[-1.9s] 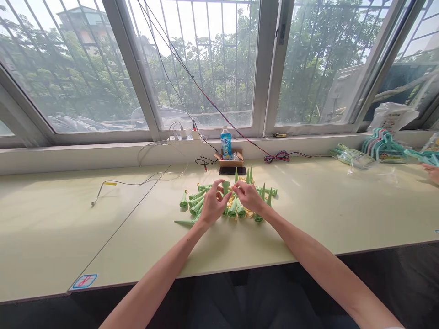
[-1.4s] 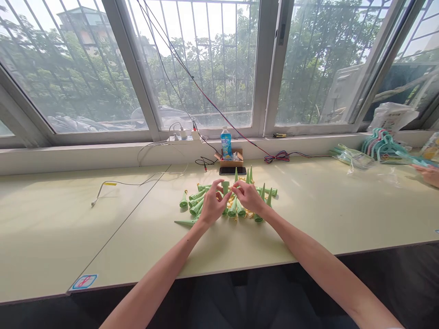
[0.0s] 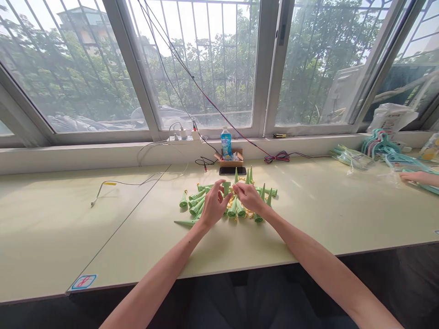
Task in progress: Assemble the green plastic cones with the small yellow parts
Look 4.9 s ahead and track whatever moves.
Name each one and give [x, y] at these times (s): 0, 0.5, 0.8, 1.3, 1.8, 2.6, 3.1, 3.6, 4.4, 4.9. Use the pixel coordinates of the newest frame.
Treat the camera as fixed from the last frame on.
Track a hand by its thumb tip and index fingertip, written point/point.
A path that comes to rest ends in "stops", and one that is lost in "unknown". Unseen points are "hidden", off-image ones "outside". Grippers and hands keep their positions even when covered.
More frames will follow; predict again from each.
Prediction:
green plastic cone: [226, 187] [227, 187] [227, 188] [223, 186] [226, 187] [228, 190] [227, 188] [226, 188] [235, 180] [231, 181]
left hand: [231, 193]/[227, 182] [231, 194]/[228, 183] [231, 194]/[229, 183] [231, 191]/[224, 182] [232, 194]/[227, 184] [231, 194]/[233, 190] [234, 195]/[230, 200] stops
right hand: [234, 186]/[241, 195] [233, 185]/[240, 196] [233, 185]/[241, 196] [236, 181]/[238, 192] [232, 188]/[233, 194] [236, 185]/[240, 196] [231, 187]/[232, 191] [231, 191]/[237, 196] [239, 174]/[238, 178] [231, 174]/[230, 178]

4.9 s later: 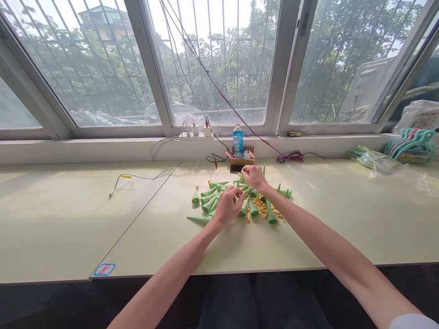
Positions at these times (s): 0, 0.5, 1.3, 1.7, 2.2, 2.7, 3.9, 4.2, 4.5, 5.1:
left hand: [243, 195]/[244, 198] [244, 195]/[244, 199] [242, 194]/[242, 199] [235, 191]/[236, 194] [235, 189]/[236, 194] [231, 183]/[233, 193] [241, 188]/[242, 190] [242, 187]/[243, 186] [246, 193]/[244, 185] [238, 188]/[236, 181]
right hand: [243, 171]/[241, 176] [242, 171]/[241, 177] [240, 170]/[239, 168] [233, 184]/[232, 184] [233, 185]/[233, 183] [234, 186]/[235, 187] [242, 186]/[242, 188] [242, 186]/[242, 188] [242, 186]/[243, 187] [244, 207]/[249, 209]

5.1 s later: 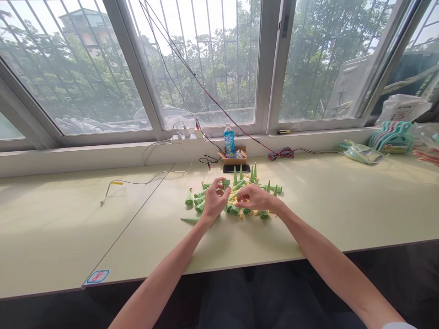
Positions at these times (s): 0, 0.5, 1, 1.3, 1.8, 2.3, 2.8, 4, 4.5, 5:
small yellow plastic part: hidden [240, 213] [238, 211] [237, 208] [238, 188] [236, 186] stops
right hand: [237, 205]/[242, 207] [241, 219]/[242, 216] [241, 215]/[243, 217] [241, 210]/[245, 214] [240, 191]/[241, 194] [238, 187]/[236, 190] [236, 188]/[235, 191] [237, 184]/[236, 187] [235, 187]/[236, 188] [235, 186]/[240, 193]

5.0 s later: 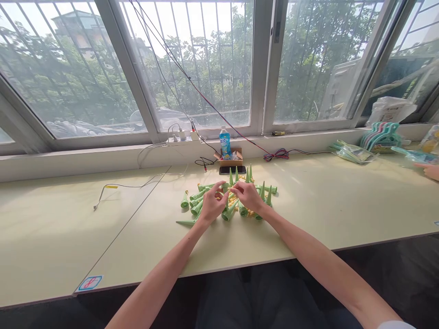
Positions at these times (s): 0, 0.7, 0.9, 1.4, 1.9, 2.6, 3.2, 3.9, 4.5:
small yellow plastic part: [229, 189] [230, 189] [230, 188] [232, 186] [231, 189] [233, 186] [234, 185] stops
left hand: [229, 192]/[228, 183] [229, 192]/[227, 182] [229, 192]/[228, 182] [229, 189]/[226, 179] [219, 182]/[223, 192] [230, 187]/[229, 190] [223, 184]/[223, 188] [230, 188]/[228, 194] [231, 189]/[227, 184]
right hand: [231, 188]/[236, 195] [231, 188]/[236, 196] [232, 187]/[238, 196] [232, 183]/[238, 196] [231, 187]/[233, 194] [234, 183]/[240, 194] stops

